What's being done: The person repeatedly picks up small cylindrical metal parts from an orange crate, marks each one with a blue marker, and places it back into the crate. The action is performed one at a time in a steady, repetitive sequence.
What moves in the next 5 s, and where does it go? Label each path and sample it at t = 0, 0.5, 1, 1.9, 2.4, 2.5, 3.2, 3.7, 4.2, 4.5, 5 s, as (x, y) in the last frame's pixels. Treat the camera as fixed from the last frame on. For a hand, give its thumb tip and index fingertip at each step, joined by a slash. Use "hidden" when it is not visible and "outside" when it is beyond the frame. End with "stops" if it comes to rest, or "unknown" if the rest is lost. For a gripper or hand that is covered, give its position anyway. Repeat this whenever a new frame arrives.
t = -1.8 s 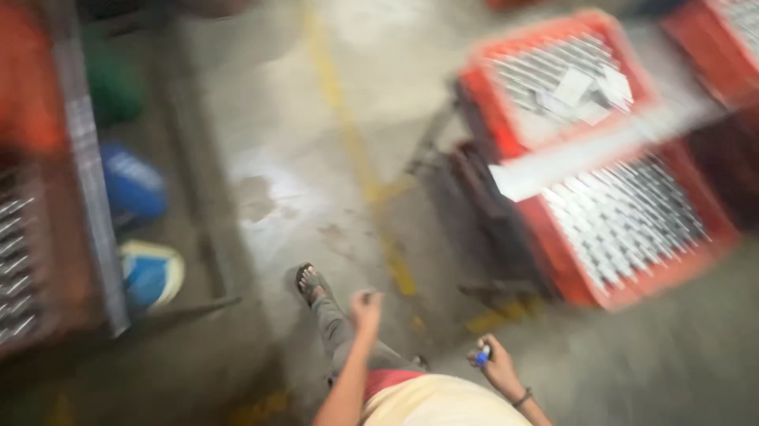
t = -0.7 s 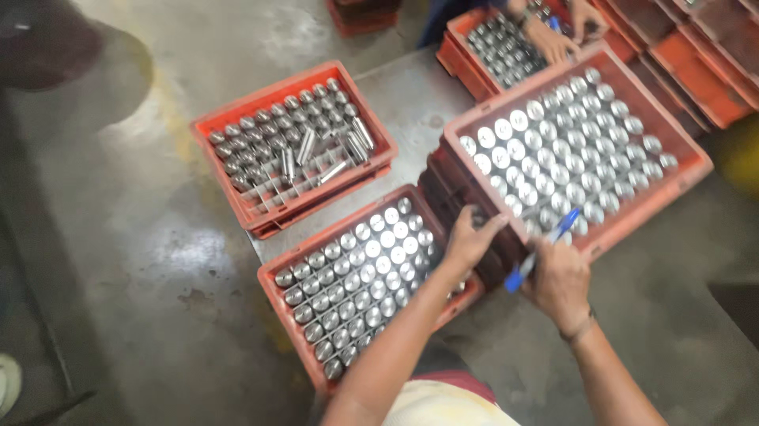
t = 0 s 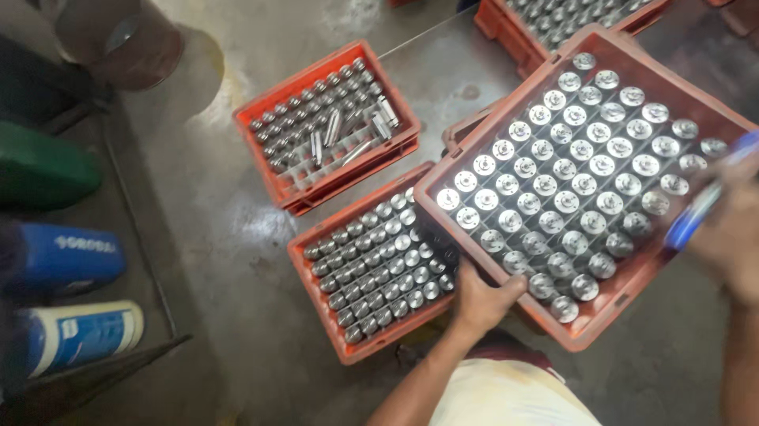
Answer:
blue marker: (709, 195) (664, 281) (565, 336) (509, 289) (466, 298) (463, 296) (517, 281) hidden hidden hidden hidden
orange crate of metal cylinders: (584, 183) (492, 255) (418, 308) (388, 283) (380, 263) stops
shiny metal cylinder: (565, 310) (413, 359) (349, 410) (339, 387) (330, 359) (329, 362) (320, 363) stops
shiny metal cylinder: (542, 286) (404, 334) (342, 382) (331, 360) (317, 335) (315, 337) (310, 343) stops
left hand: (524, 279)/(492, 244) (393, 291)/(383, 281) (327, 343)/(323, 327) (320, 317)/(311, 303) (307, 285)/(301, 281) (302, 289)/(296, 293) (286, 314)/(269, 309) (252, 363)/(253, 363) (269, 326)/(264, 325) (272, 403)/(273, 412) (270, 366)/(267, 362)
right hand: (654, 206)/(685, 182) (622, 277)/(649, 273) (530, 330)/(550, 323) (489, 280)/(497, 284) (456, 307)/(453, 288) (456, 305)/(457, 294) (490, 275)/(478, 265) (589, 330)/(592, 321) (603, 318)/(608, 309) (598, 375)/(602, 369) (618, 362)/(623, 356)

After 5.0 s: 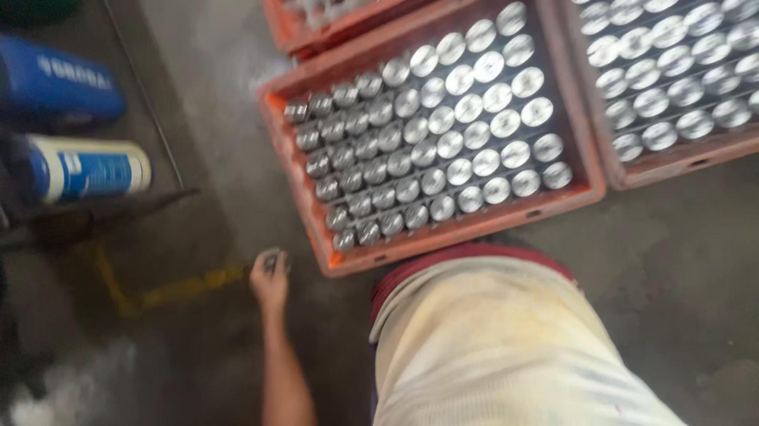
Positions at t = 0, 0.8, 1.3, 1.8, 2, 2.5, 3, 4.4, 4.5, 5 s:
blue marker: hidden (654, 208) (507, 266) (457, 283) (455, 281) (471, 259) (447, 275) (468, 252) (453, 271) (438, 277)
shiny metal cylinder: (344, 240) (348, 236) (354, 236) (369, 234) (367, 237) (338, 243) stops
shiny metal cylinder: (337, 218) (337, 218) (337, 218) (337, 218) (337, 218) (337, 218) (306, 222) hidden hidden hidden
shiny metal cylinder: hidden (350, 207) (350, 207) (350, 207) (350, 207) (350, 207) (350, 207) (333, 213) (325, 213) (369, 217)
left hand: (285, 232)/(283, 228) (351, 238)/(343, 230) (311, 223)/(355, 216) (366, 221)/(363, 206) (360, 224)/(364, 208) (338, 239)/(320, 220) (288, 221)/(302, 199) (346, 207)/(322, 195) (303, 208)/(313, 190) (358, 194)/(365, 184)
right hand: (679, 286)/(686, 280) (615, 201)/(621, 188) (474, 249)/(461, 234) (415, 284)/(407, 273) (415, 282)/(405, 268) (436, 253)/(430, 237) (419, 269)/(408, 251) (439, 247)/(429, 228) (424, 267)/(415, 248) (416, 275)/(405, 257)

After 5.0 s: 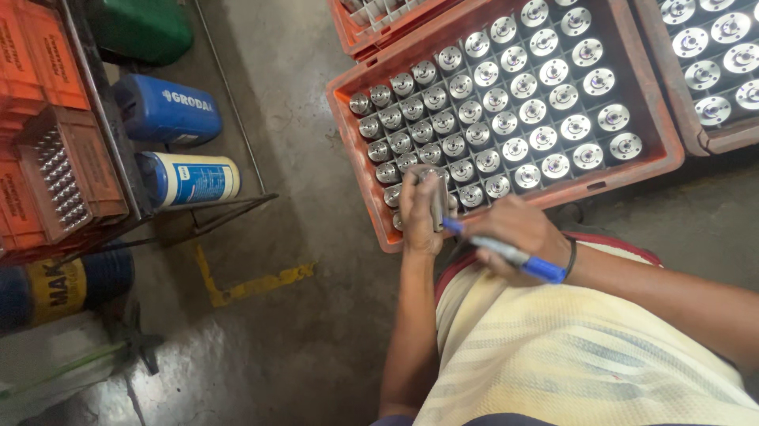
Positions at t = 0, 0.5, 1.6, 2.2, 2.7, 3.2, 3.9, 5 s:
blue marker: (504, 250) (530, 226) (517, 238) (551, 214) (558, 219) (537, 234) (580, 210) (562, 236)
shiny metal cylinder: (435, 199) (409, 194) hidden hidden hidden (415, 188) stops
shiny metal cylinder: (463, 170) (463, 170) (463, 170) (463, 170) (440, 163) (466, 174) (464, 176) hidden
left hand: (425, 178)/(431, 170) (417, 196)/(401, 178) (435, 165)/(440, 157) (448, 186)/(428, 162) (433, 159)/(441, 146) (464, 155)/(468, 147) (495, 174)/(470, 157) (488, 147)/(492, 144)
right hand: (482, 248)/(471, 230) (505, 220)/(494, 202) (493, 237)/(481, 219) (526, 207)/(516, 187) (526, 214)/(519, 194) (515, 228)/(507, 209) (553, 201)/(545, 180) (537, 227)/(531, 206)

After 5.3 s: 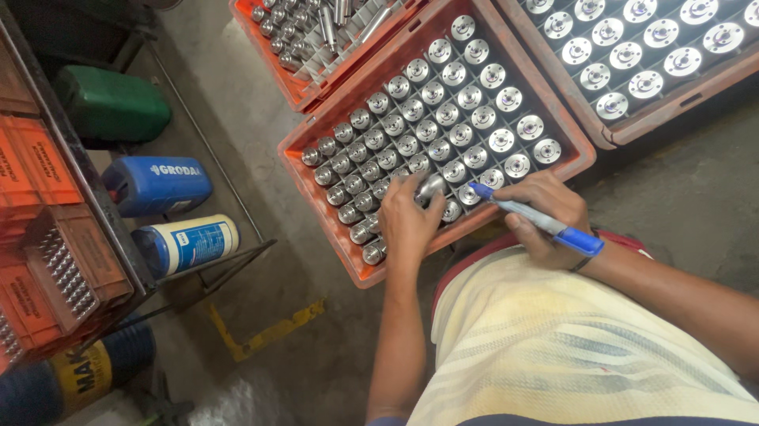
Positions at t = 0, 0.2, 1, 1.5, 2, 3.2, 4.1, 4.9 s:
blue marker: (536, 218) (541, 215) (528, 230) (563, 211) (579, 207) (534, 238) (575, 210) (559, 217)
shiny metal cylinder: hidden hidden hidden hidden (496, 178) (474, 165) hidden hidden
shiny metal cylinder: hidden hidden hidden hidden (474, 192) hidden (469, 181) (473, 172)
left hand: (438, 190)/(423, 175) (467, 176)/(440, 168) (445, 162)/(452, 154) (460, 183)/(444, 160) (431, 133)/(423, 145) (446, 139)/(477, 148) (506, 185)/(469, 177) (454, 148)/(472, 144)
right hand: (511, 213)/(502, 194) (515, 210)/(505, 193) (500, 231)/(493, 215) (535, 203)/(528, 185) (550, 198)/(543, 178) (513, 223)/(508, 206) (547, 201)/(539, 183) (523, 221)/(517, 201)

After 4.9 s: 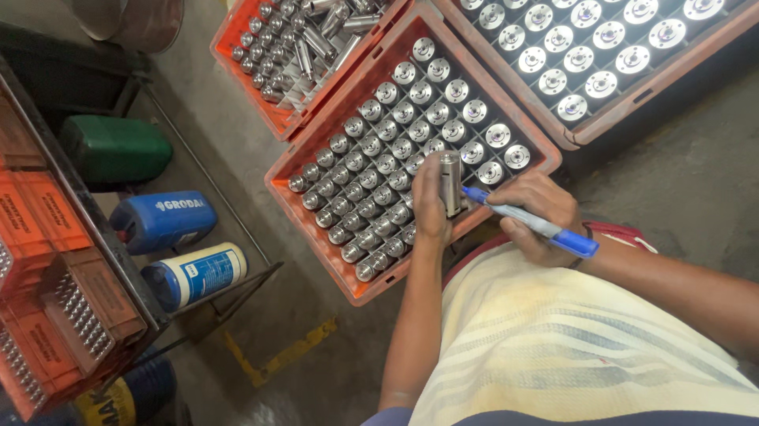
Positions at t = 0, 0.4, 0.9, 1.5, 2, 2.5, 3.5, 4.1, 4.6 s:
blue marker: (530, 221) (537, 229) (539, 217) (513, 229) (522, 225) (522, 219) (503, 238) (499, 233) (474, 248)
shiny metal cylinder: (449, 183) (451, 180) (449, 203) (449, 203) (449, 203) (449, 203) hidden hidden hidden
shiny metal cylinder: hidden hidden hidden (431, 195) (439, 205) hidden hidden (427, 220) hidden
shiny metal cylinder: hidden hidden hidden hidden hidden hidden hidden (389, 236) (401, 218)
left hand: (429, 162)/(448, 157) (454, 171)/(450, 169) (461, 205)/(436, 203) (408, 174)/(437, 169) (431, 192)/(435, 189) (427, 230)/(410, 219) (420, 204)/(418, 201) (402, 234)/(386, 221) (378, 206)/(396, 190)
right hand: (497, 228)/(489, 209) (507, 225)/(499, 209) (513, 212)/(504, 195) (481, 234)/(470, 217) (495, 225)/(486, 207) (494, 215)/(485, 197) (473, 240)/(462, 223) (471, 236)/(459, 220) (450, 257)/(434, 241)

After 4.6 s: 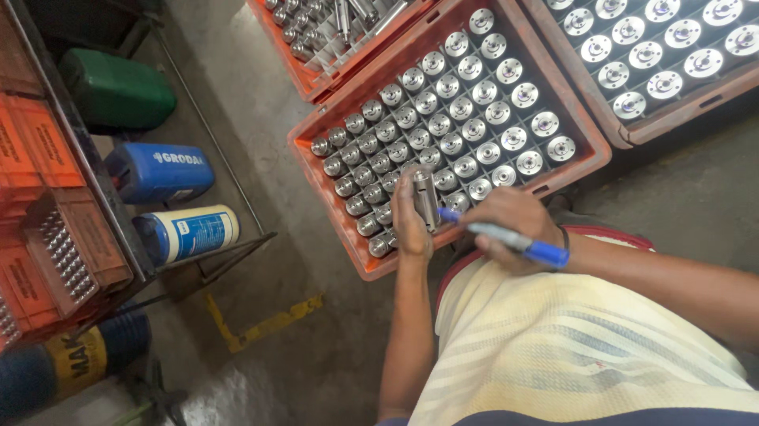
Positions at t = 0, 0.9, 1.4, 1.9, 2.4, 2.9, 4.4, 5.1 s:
blue marker: (503, 237) (512, 232) (488, 239) (485, 256) (498, 229) (470, 264) (485, 235) (483, 232)
shiny metal cylinder: (425, 198) (416, 224) stops
shiny metal cylinder: hidden hidden (419, 204) (412, 213) (395, 235) stops
left hand: (402, 182)/(422, 169) (420, 230)/(400, 230) (393, 187)/(412, 181) (399, 199)/(409, 188) (405, 237)/(384, 227) (364, 204)/(387, 195) (362, 215)/(344, 207) (376, 216)/(349, 205)
right hand: (476, 243)/(462, 224) (487, 230)/(477, 212) (462, 247)/(451, 232) (463, 256)/(450, 240) (471, 229)/(460, 213) (451, 261)/(435, 244) (462, 236)/(448, 219) (460, 234)/(446, 217)

